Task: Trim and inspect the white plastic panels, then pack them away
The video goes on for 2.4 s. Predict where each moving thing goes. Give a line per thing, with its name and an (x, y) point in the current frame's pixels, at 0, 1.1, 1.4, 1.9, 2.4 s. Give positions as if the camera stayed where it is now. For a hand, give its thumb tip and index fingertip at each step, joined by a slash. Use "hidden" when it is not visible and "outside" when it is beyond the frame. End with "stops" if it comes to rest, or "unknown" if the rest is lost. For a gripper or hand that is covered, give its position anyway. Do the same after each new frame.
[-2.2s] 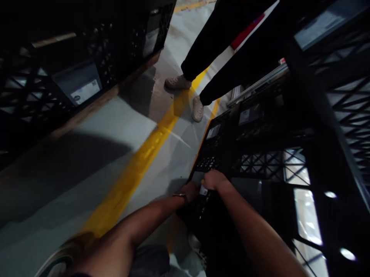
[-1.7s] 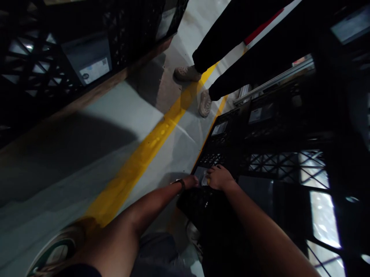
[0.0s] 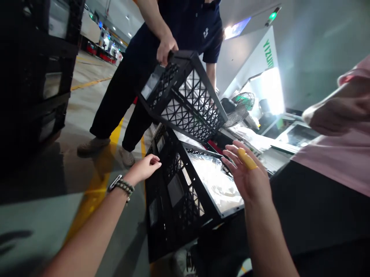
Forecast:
white printed label card: hidden (204, 158) (187, 159) (171, 175) (176, 177)
left hand: (160, 163)/(159, 162) (196, 172)/(194, 164) (183, 169)/(182, 162) (164, 182)/(161, 181) (179, 188)/(176, 189)
right hand: (240, 150)/(236, 142) (207, 175)/(210, 168) (207, 163)/(204, 153) (173, 170)/(170, 172) (181, 176)/(176, 177)

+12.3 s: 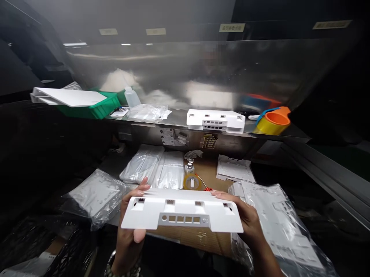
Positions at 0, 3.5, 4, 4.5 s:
white plastic panel: (182, 212) (138, 180) (139, 184) (142, 184)
small white wipe: hidden (128, 195) (188, 170) (174, 170)
left hand: (139, 233)/(145, 193) (121, 182)/(132, 170) (111, 190)/(119, 174) (117, 190)/(126, 170)
right hand: (224, 208)/(217, 197) (137, 198)/(129, 193) (187, 177)/(189, 169) (175, 175)/(173, 172)

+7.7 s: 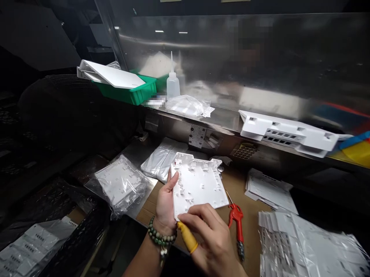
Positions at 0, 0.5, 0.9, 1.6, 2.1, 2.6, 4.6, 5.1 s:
white plastic panel: (198, 185) (179, 187) (176, 193) (180, 208) (183, 209) (186, 215) outside outside
red air blow gun: (237, 220) (237, 220) (237, 220) (237, 220) (237, 220) (237, 220) hidden outside
small white wipe: (179, 223) (226, 204) (232, 205) (226, 177) (201, 184) (208, 181) hidden hidden
left hand: (180, 171)/(183, 163) (146, 173)/(168, 162) (139, 177)/(160, 170) (148, 187)/(169, 177) (182, 200)/(179, 182) (186, 201)/(178, 184) outside outside
right hand: (187, 223)/(178, 217) (230, 212)/(224, 207) (236, 213)/(229, 207) (234, 185)/(227, 177) (206, 191)/(202, 186) (215, 187)/(210, 182) unknown

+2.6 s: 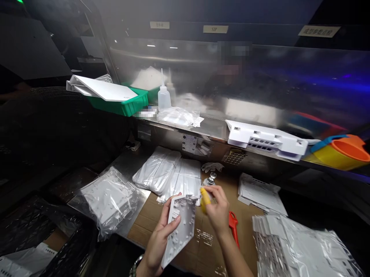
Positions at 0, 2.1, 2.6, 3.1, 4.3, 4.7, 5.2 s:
white plastic panel: (180, 227) outside outside outside (245, 245) (247, 250) (216, 224)
red air blow gun: (233, 224) hidden outside (236, 239) hidden hidden (236, 234)
left hand: (179, 212)/(172, 195) outside outside outside/(135, 270) (182, 203)/(183, 197) (184, 189)/(183, 188) (188, 192)/(187, 190)

